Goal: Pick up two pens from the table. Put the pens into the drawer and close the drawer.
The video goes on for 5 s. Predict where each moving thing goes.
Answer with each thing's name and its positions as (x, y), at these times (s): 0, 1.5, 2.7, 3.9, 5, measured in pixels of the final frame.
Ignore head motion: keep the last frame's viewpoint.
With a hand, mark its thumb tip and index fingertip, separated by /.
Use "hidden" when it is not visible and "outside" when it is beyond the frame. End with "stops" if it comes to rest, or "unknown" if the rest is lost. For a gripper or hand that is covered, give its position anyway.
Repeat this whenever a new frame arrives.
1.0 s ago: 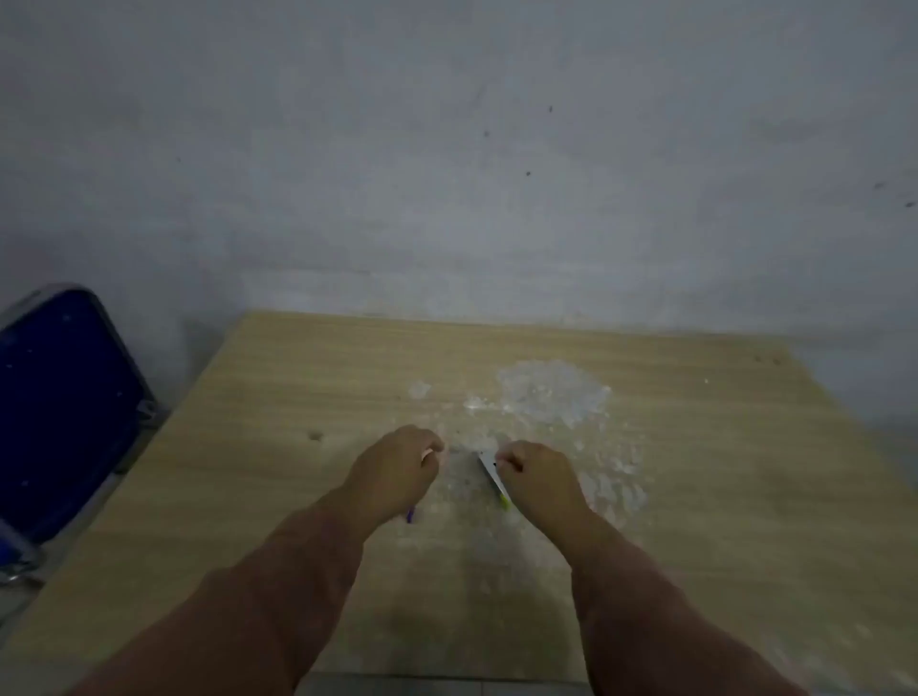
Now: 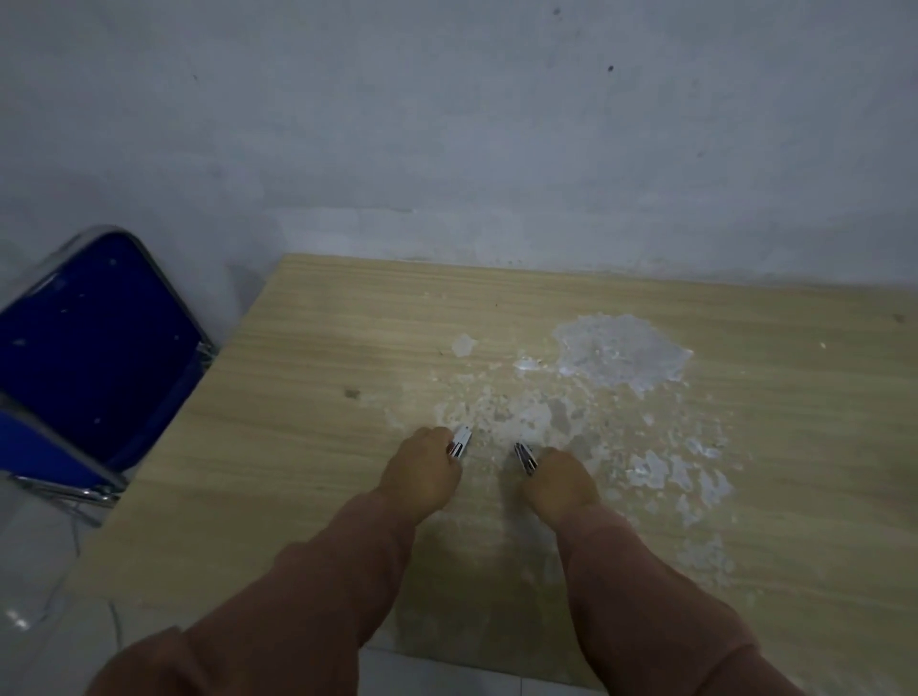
purple and silver stapler: (456, 446) (538, 478) outside outside outside
yellow-green and silver stapler: (528, 461) (574, 479) outside outside outside
left hand: (451, 458)/(446, 453) (557, 475)/(557, 466) outside outside outside
right hand: (534, 473)/(536, 473) (567, 491)/(559, 470) outside outside outside

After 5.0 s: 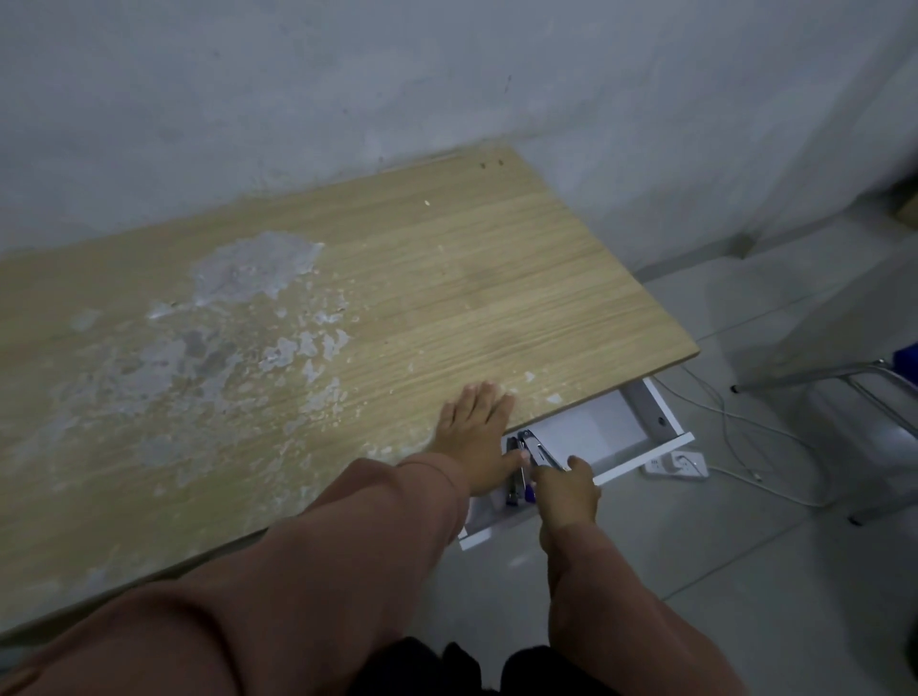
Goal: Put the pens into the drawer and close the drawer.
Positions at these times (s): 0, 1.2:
white drawer: (581, 452) (586, 405)
right hand: (536, 468)/(566, 458) (513, 406)/(524, 405)

